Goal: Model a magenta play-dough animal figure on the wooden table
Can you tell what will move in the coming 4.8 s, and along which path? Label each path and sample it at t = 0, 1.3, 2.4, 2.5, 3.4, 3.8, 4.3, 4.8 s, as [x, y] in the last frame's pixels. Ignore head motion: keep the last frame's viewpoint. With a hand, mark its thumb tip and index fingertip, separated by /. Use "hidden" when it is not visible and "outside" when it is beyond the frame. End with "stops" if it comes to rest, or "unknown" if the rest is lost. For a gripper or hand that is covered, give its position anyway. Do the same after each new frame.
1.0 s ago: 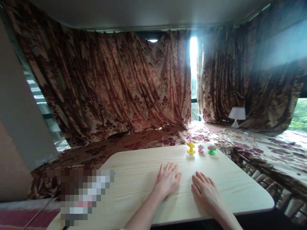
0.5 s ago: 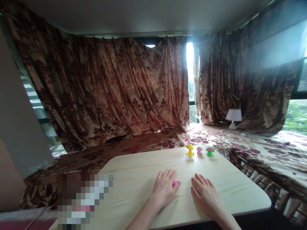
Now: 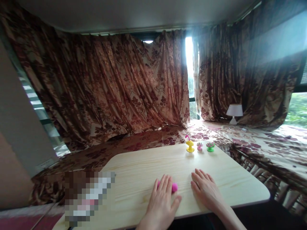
magenta play-dough roll: [173, 188] [172, 173] [170, 185] [171, 186] [165, 186] [164, 189] [166, 192] [164, 180]
left hand: [178, 197]/[173, 178] [173, 166]/[172, 162] [172, 185]/[169, 172] [168, 187]/[166, 174] [165, 189]/[164, 175] [163, 203]/[164, 184] [162, 209]/[165, 189] [164, 180]/[163, 171]
right hand: [194, 182]/[192, 175] [194, 181]/[191, 175] [194, 182]/[190, 174] [188, 184]/[182, 174] [170, 192]/[166, 179] [171, 203]/[166, 186] [175, 208]/[167, 190] [169, 181]/[167, 172]

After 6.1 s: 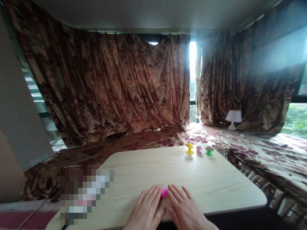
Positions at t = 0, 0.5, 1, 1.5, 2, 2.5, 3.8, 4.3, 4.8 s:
magenta play-dough roll: [164, 193] [163, 190] [162, 180] [162, 198] [163, 181] [162, 189] [161, 192] [163, 181] [161, 197]
left hand: [160, 211]/[164, 189] [161, 202]/[163, 183] [163, 180]/[162, 170] [158, 221]/[161, 196] [161, 182]/[163, 172] [158, 197]/[162, 182] [156, 206]/[160, 187] [160, 181]/[160, 173] [154, 216]/[159, 195]
right hand: [170, 210]/[165, 192] [169, 204]/[164, 188] [167, 182]/[165, 174] [170, 224]/[163, 198] [166, 183]/[164, 174] [167, 200]/[163, 184] [169, 213]/[163, 191] [165, 185]/[164, 174] [170, 222]/[163, 199]

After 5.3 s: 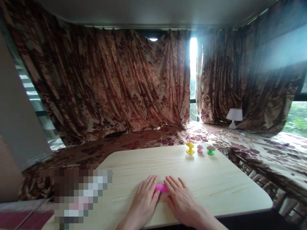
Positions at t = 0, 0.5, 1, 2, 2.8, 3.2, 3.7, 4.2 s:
magenta play-dough roll: [162, 188] [161, 186] [163, 198] [162, 196] [163, 209] [161, 183] [162, 207] [166, 189]
left hand: [158, 192]/[158, 178] [158, 188]/[158, 176] [154, 217]/[160, 197] [129, 197]/[130, 189] [130, 203]/[130, 192] stops
right hand: [167, 196]/[164, 181] [166, 191]/[164, 179] [171, 226]/[164, 200] [150, 199]/[149, 184] outside/[146, 202] [148, 174]/[151, 166] outside/[143, 202] [144, 184]/[146, 173]

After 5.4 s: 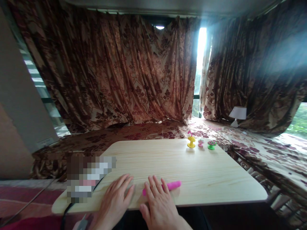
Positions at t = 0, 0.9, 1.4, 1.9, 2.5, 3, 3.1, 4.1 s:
magenta play-dough roll: [163, 188] [161, 183] [162, 182] [161, 173] [162, 185] [165, 175] [162, 184] [162, 188]
right hand: [141, 206]/[144, 182] [143, 191]/[147, 174] [144, 186]/[148, 171] [146, 167]/[151, 159] [139, 202]/[144, 180] [142, 180]/[140, 170] [139, 203]/[138, 184] [137, 205]/[141, 183]

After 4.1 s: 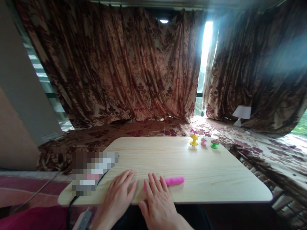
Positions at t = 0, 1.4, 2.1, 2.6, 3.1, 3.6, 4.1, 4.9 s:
magenta play-dough roll: [165, 183] [162, 169] [162, 165] [165, 179] [162, 169] [164, 182] [168, 174] [173, 172]
left hand: [136, 182]/[136, 173] [136, 181]/[136, 173] [136, 181]/[136, 172] [136, 181]/[135, 172] [136, 181]/[135, 173] [158, 186]/[162, 179] [163, 170]/[165, 165] [175, 171]/[170, 158]
right hand: [140, 199]/[144, 178] [155, 168]/[159, 158] [155, 159]/[159, 152] [160, 194]/[162, 173] [157, 168]/[160, 159] [175, 188]/[165, 179] [182, 176]/[174, 172] [196, 168]/[192, 159]

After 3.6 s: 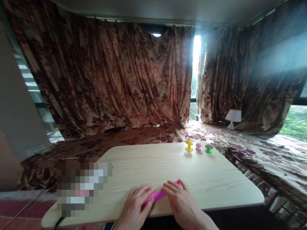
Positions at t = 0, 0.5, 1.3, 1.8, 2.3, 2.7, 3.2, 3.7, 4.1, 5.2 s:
magenta play-dough roll: [160, 194] [163, 185] [168, 183] [170, 194] [166, 177] [170, 196] [169, 179] [165, 195] [162, 189] [158, 194]
left hand: [153, 199]/[157, 190] [158, 181]/[160, 175] [171, 181]/[166, 167] [175, 203]/[171, 179] [169, 167]/[165, 161] [174, 208]/[172, 184] [171, 173]/[168, 163] [167, 200]/[166, 181] [153, 186]/[153, 185] [147, 193]/[149, 193]
right hand: [171, 199]/[161, 190] [178, 186]/[170, 181] [191, 176]/[187, 167] [191, 176]/[187, 168] [189, 175]/[187, 169] [190, 176]/[187, 170] [189, 176]/[186, 170] [178, 173]/[174, 167] [171, 163]/[171, 159] [176, 178]/[171, 170]

